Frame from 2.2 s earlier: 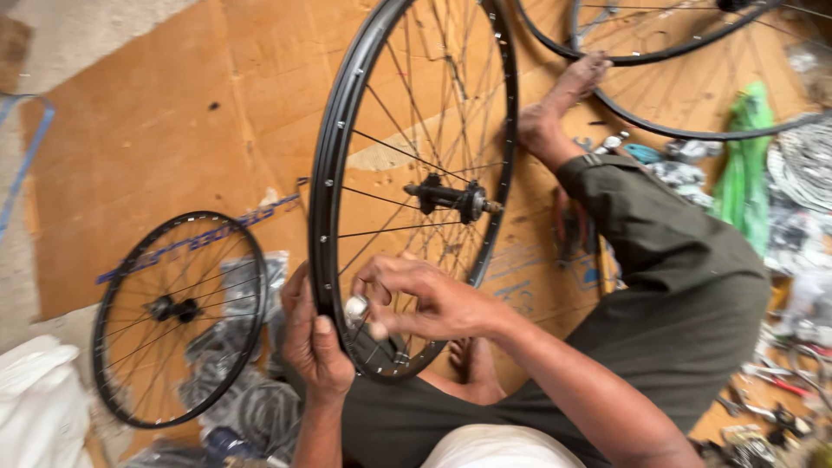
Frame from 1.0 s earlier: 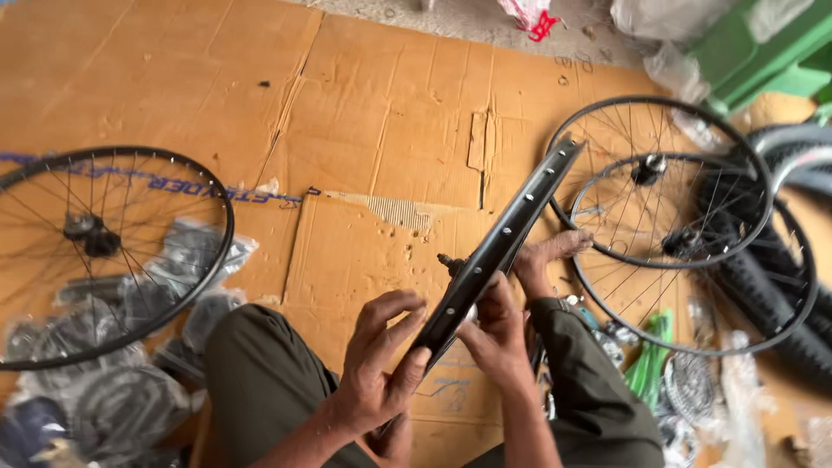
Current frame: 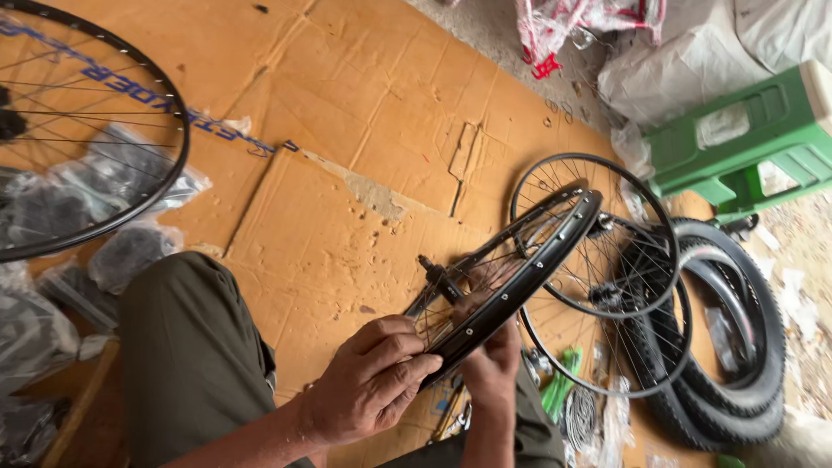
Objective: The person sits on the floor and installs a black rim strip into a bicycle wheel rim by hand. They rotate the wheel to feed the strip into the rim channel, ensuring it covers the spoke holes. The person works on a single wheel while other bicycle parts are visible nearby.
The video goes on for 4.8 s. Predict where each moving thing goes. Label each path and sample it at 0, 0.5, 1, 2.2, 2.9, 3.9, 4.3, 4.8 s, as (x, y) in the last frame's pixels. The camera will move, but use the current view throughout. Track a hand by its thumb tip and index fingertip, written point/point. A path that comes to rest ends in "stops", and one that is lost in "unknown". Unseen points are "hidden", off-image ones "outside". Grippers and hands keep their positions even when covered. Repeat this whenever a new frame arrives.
black spoked bicycle wheel: (468, 289) (466, 288) (466, 289) (472, 293) (476, 297) (487, 299) (494, 299) (483, 292)
left hand: (422, 380)/(432, 361) (430, 385)/(436, 364) (431, 389)/(436, 370) (436, 393)/(442, 372) (433, 383)/(437, 366) (415, 358)/(414, 326) (427, 369)/(430, 355) (421, 358)/(424, 340)
right hand: (455, 339)/(469, 321) (457, 348)/(464, 319) (493, 367)/(477, 327) (474, 339)/(467, 337) (428, 372)/(430, 347) (419, 379)/(423, 342) (434, 306)/(441, 307) (430, 326)/(440, 303)

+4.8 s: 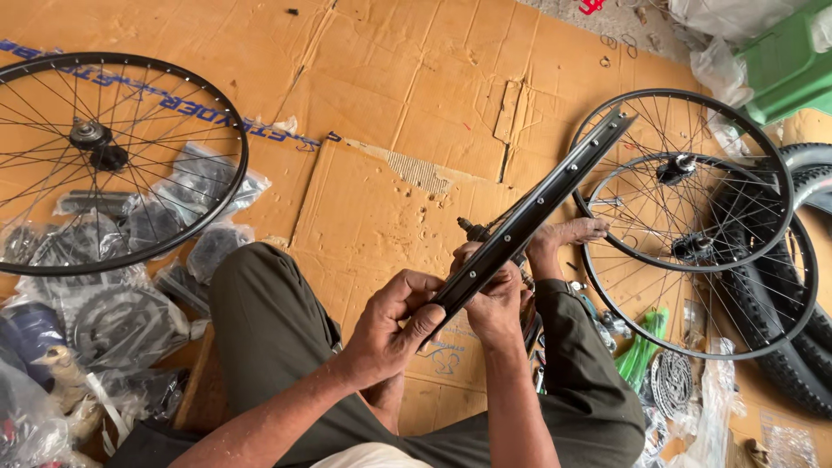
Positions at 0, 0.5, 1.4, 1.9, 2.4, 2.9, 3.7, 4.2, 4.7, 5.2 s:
black spoked bicycle wheel: (501, 247) (496, 251) (503, 239) (505, 250) (500, 255) (513, 250) (516, 257) (498, 258) (495, 253) (494, 251)
round silver spoke wrench: hidden hidden (585, 318) (502, 378) (605, 352) (525, 309) hidden hidden hidden hidden
left hand: (439, 312)/(444, 297) (432, 320)/(453, 298) (500, 345)/(513, 259) (525, 353)/(536, 260) (529, 357)/(546, 277) (468, 309)/(471, 286) (459, 341)/(455, 321) (442, 333)/(440, 318) (445, 341)/(444, 323) (444, 342)/(442, 327)
right hand: (451, 285)/(462, 263) (485, 291)/(463, 271) (585, 318)/(570, 310) (532, 327)/(536, 314) (599, 329)/(611, 324) (516, 321)/(524, 308) (499, 304)/(473, 291) (471, 309)/(468, 284) (455, 302)/(461, 277) (469, 314)/(466, 281)

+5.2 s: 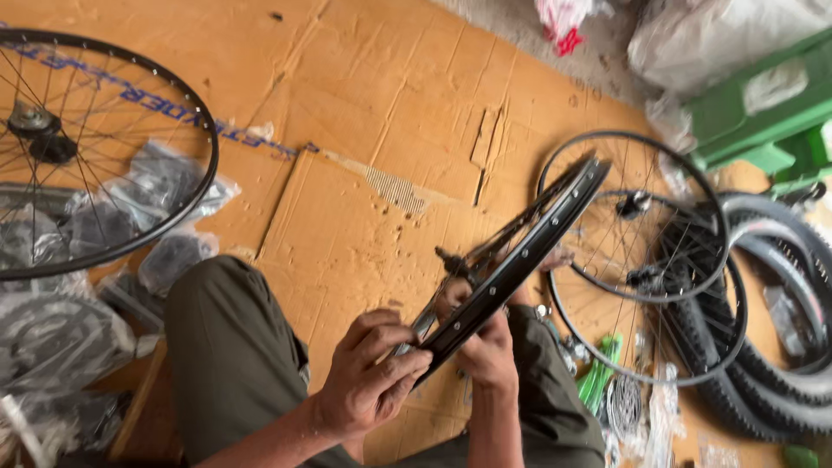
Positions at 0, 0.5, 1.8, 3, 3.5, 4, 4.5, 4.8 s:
black spoked bicycle wheel: (478, 276) (481, 276) (488, 279) (487, 319) (497, 323) (507, 327) (494, 300) (485, 294)
left hand: (428, 366)/(427, 350) (426, 364)/(427, 347) (431, 364)/(433, 347) (414, 333)/(419, 325) unknown
right hand: (452, 337)/(449, 305) (428, 325)/(432, 300) (447, 320)/(454, 305) (406, 324)/(414, 298) unknown

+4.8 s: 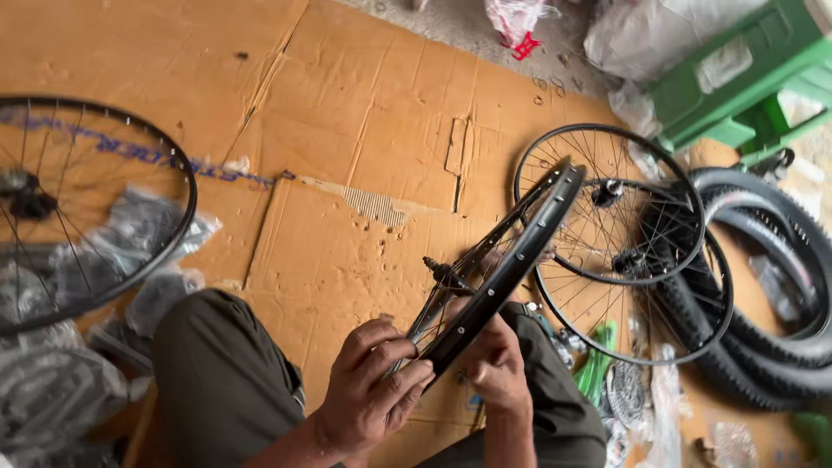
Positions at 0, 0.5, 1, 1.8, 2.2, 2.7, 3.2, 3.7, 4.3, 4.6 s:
black spoked bicycle wheel: (465, 286) (462, 271) (454, 271) (465, 279) (464, 278) (478, 276) (487, 281) (484, 281) (479, 279) (466, 272)
round silver spoke wrench: hidden hidden hidden hidden hidden (464, 315) (417, 338) (412, 350) hidden hidden
left hand: (431, 377)/(429, 359) (433, 379)/(427, 360) (427, 380)/(423, 361) (423, 369)/(421, 333) (423, 361)/(426, 318) (415, 343)/(421, 306) (406, 342)/(416, 310) (409, 348)/(419, 319) (419, 332)/(432, 294) (419, 334)/(428, 296)
right hand: (455, 350)/(456, 317) (451, 329)/(456, 313) (451, 337)/(454, 315) (465, 338)/(454, 315) (430, 320)/(439, 303) (454, 328)/(465, 309) (420, 348)/(416, 318) (397, 346)/(399, 313) (442, 316)/(444, 282) (428, 310)/(434, 281)

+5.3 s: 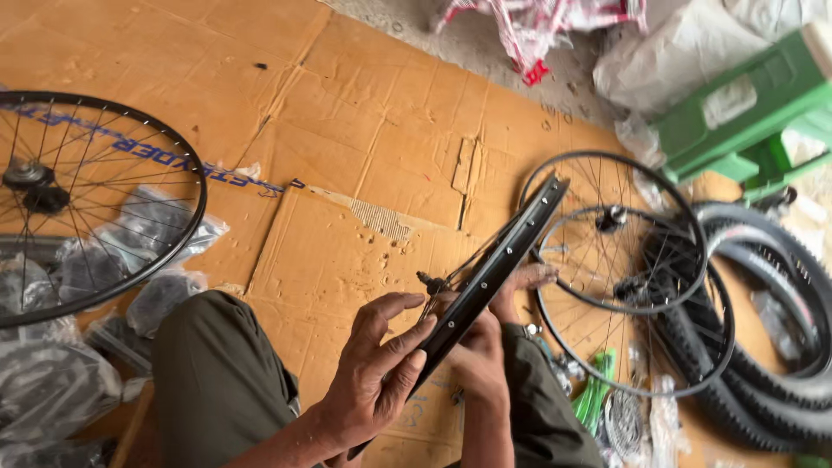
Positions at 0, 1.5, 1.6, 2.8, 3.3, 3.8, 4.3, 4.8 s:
left hand: (426, 356)/(438, 320) (426, 360)/(436, 321) (427, 360)/(439, 322) (428, 355)/(437, 317) (429, 361)/(441, 319) (428, 365)/(442, 324) (435, 372)/(445, 334) (440, 374)/(446, 332)
right hand: (438, 326)/(443, 308) (453, 338)/(451, 322) (458, 341)/(455, 326) (423, 371)/(435, 342) (425, 330)/(433, 315) (451, 358)/(456, 326) (449, 347)/(461, 334) (459, 361)/(462, 334)

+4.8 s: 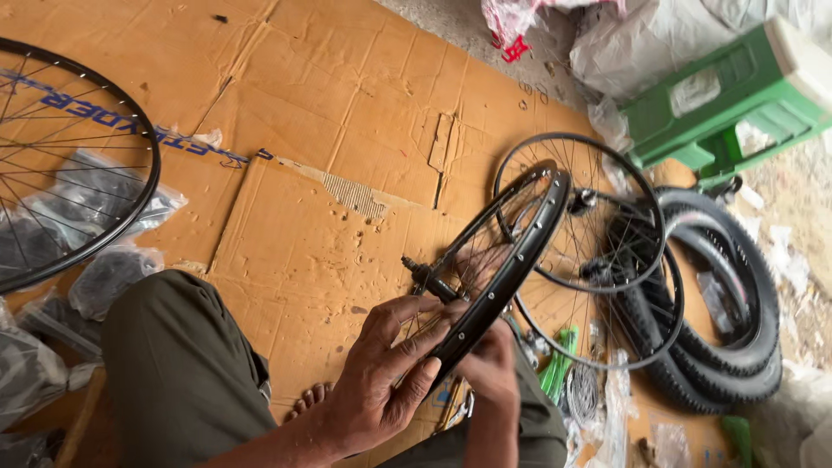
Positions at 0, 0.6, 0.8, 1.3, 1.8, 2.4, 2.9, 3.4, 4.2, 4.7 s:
black spoked bicycle wheel: (452, 289) (449, 285) (447, 286) (451, 285) (449, 289) (460, 288) (474, 290) (483, 289) (478, 287) (470, 286)
round silver spoke wrench: hidden hidden (460, 304) hidden hidden (466, 357) hidden hidden hidden hidden
right hand: (450, 348)/(453, 320) (446, 324)/(453, 314) (463, 355)/(466, 346) (448, 332)/(455, 317) (466, 360)/(460, 324) (444, 358)/(470, 333) (432, 349)/(421, 336) (425, 376)/(423, 322) (460, 336)/(442, 299) (418, 311)/(424, 302)

